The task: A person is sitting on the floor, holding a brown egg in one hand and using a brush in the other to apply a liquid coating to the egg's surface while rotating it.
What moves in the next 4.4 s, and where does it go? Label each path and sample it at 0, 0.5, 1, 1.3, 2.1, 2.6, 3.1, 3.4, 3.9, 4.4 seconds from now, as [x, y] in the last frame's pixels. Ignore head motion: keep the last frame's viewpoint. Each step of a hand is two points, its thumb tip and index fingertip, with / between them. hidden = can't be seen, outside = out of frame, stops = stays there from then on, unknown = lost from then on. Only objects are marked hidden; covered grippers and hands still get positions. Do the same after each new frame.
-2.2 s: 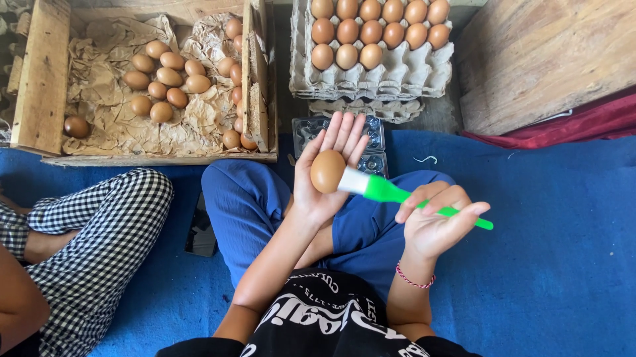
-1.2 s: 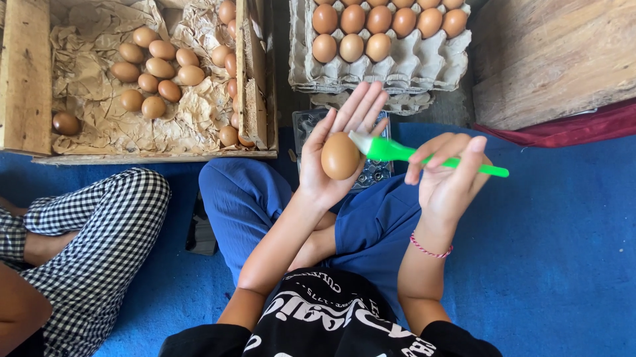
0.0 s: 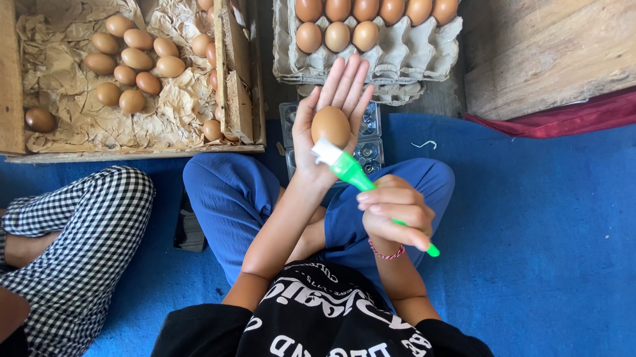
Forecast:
brown egg: [331, 128] [327, 138] [338, 143] [337, 138] [337, 132] [337, 133] [344, 134] [344, 133] [338, 131] [328, 126]
green brush with white bristles: [376, 196] [433, 159] [364, 133] [364, 132] [397, 175] [408, 154] [337, 89] [320, 78] [383, 55] [422, 64]
left hand: [317, 92]/[345, 58] [306, 93]/[344, 62] [311, 93]/[364, 64] [300, 90]/[365, 61] [315, 88]/[353, 57] [313, 90]/[355, 61] [306, 90]/[353, 81] [308, 88]/[355, 78] [303, 86]/[353, 60] [298, 88]/[341, 57]
right hand: [437, 257]/[386, 214] [422, 174]/[410, 155] [328, 172]/[331, 122] [320, 160]/[347, 110] [383, 207]/[395, 170] [382, 161]/[388, 147] [290, 101]/[329, 92] [276, 95]/[311, 83] [379, 2]/[375, 21] [432, 26]/[409, 58]

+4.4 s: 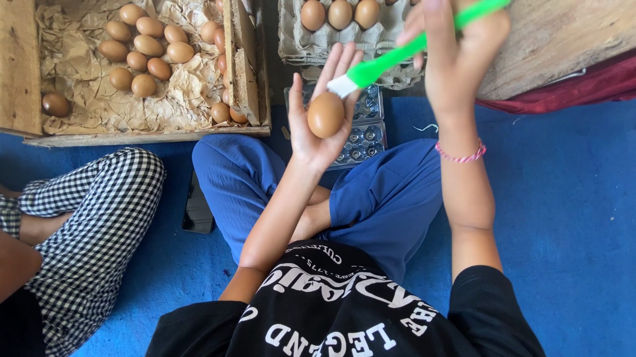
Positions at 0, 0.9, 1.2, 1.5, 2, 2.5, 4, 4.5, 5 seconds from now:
brown egg: [326, 114] [334, 120] [336, 124] [337, 125] [345, 134] [347, 137] [343, 132] [337, 135] [336, 141]
green brush with white bristles: [417, 46] [432, 118] [442, 102] [438, 106] [452, 126] [415, 178] [386, 85] [410, 125] [439, 160]
left hand: [297, 76]/[340, 46] [310, 73]/[358, 49] [322, 78]/[364, 55] [325, 81]/[367, 56] [334, 89]/[378, 69] [337, 93]/[379, 72] [316, 86]/[367, 69] [311, 92]/[361, 70] [312, 99]/[354, 73]
right hand: [426, 7]/[404, 41] [460, 89]/[427, 115] [490, 77]/[452, 97] [491, 82]/[452, 100] [504, 131]/[465, 121] [423, 196]/[416, 178] [384, 87]/[372, 96] [411, 107]/[400, 117] [480, 142]/[445, 160]

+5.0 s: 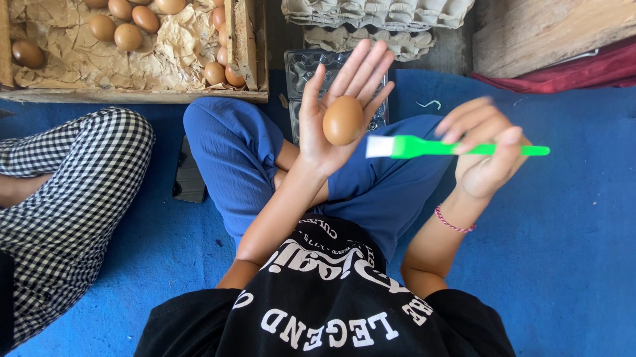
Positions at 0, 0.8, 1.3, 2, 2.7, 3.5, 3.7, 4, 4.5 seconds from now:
brown egg: [343, 120] [361, 128] [397, 133] [367, 127] [358, 129] [353, 130] [350, 135] stops
green brush with white bristles: [457, 149] [399, 132] [387, 126] [413, 146] [426, 149] [472, 136] [438, 142] [443, 163] [430, 167]
left hand: [319, 70]/[367, 42] [286, 73]/[328, 43] [251, 115]/[274, 92] [365, 149]/[359, 99] [367, 148]/[364, 97] [359, 140]/[360, 104] [355, 138]/[360, 107] [353, 150]/[354, 103] [355, 163]/[353, 109]
right hand: [507, 132]/[462, 149] [344, 157]/[372, 96] [373, 175]/[422, 102] [338, 139]/[370, 92] [373, 163]/[390, 100] [546, 133]/[533, 111] [548, 136]/[465, 146] [538, 167]/[457, 166] [531, 171]/[452, 170]

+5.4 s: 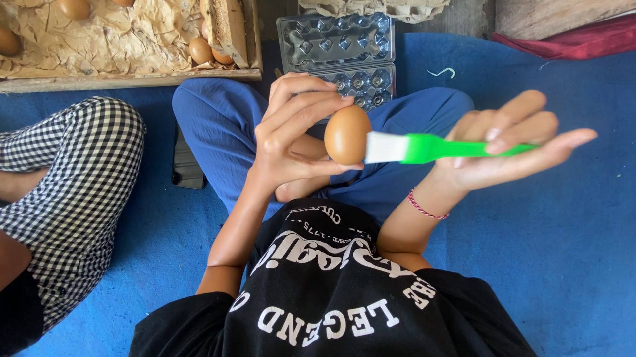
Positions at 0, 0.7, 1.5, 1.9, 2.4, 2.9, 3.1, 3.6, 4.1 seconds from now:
brown egg: [348, 135] [351, 138] [357, 143] [361, 149] [349, 165] [351, 156] [348, 156] [345, 146] [349, 142]
green brush with white bristles: [459, 149] [471, 116] [377, 125] [385, 138] [382, 153] [478, 151] [453, 145] [489, 144] [450, 174]
left hand: [361, 159]/[350, 103] [368, 161]/[352, 107] [378, 167]/[361, 103] [380, 169]/[367, 115] [373, 180]/[362, 134] [373, 176]/[361, 127] [370, 173]/[359, 122] [368, 164]/[357, 116] [370, 160]/[357, 115]
right hand: [574, 146]/[507, 142] [519, 106]/[469, 96] [378, 155]/[337, 122] [360, 165]/[363, 133] [353, 170]/[360, 145] [629, 187]/[561, 150] [556, 136]/[498, 133] [589, 132]/[513, 142] [521, 168]/[498, 164]

